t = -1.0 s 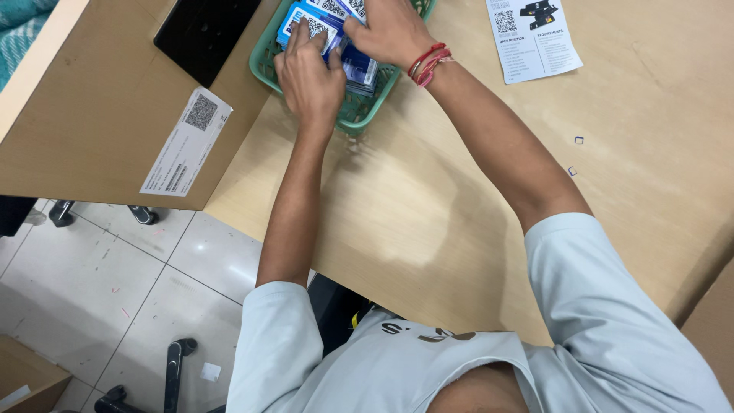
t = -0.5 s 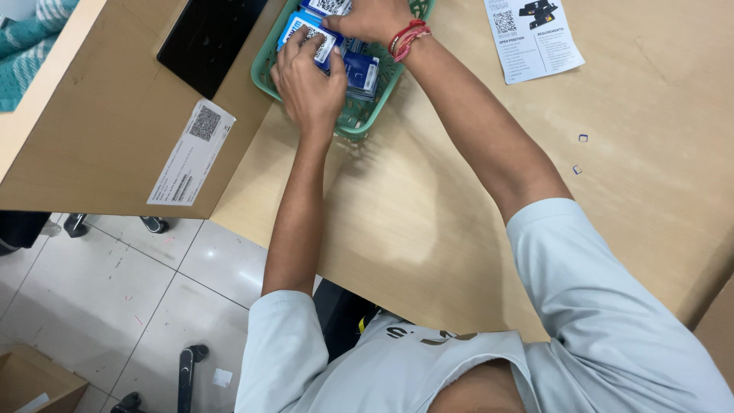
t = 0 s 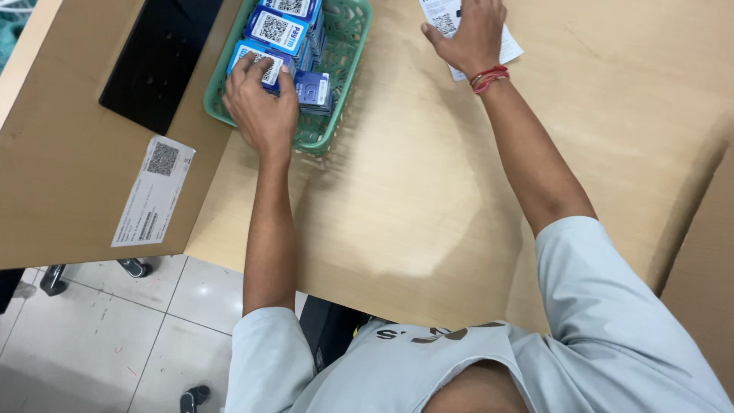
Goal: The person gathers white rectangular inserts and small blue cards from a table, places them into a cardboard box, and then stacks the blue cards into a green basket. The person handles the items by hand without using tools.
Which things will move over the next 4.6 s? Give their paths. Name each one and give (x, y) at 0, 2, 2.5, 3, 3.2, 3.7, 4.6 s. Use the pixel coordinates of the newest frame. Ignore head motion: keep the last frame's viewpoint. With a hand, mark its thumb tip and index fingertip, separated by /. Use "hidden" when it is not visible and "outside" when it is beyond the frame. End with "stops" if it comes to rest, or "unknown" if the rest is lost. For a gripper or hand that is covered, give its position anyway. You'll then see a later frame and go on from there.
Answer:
left hand: (283, 72)/(268, 64) (554, 172)/(549, 133) (545, 166)/(546, 132) (531, 164)/(534, 127) (516, 161)/(518, 126) (506, 128)/(505, 108) (418, 169)/(399, 134)

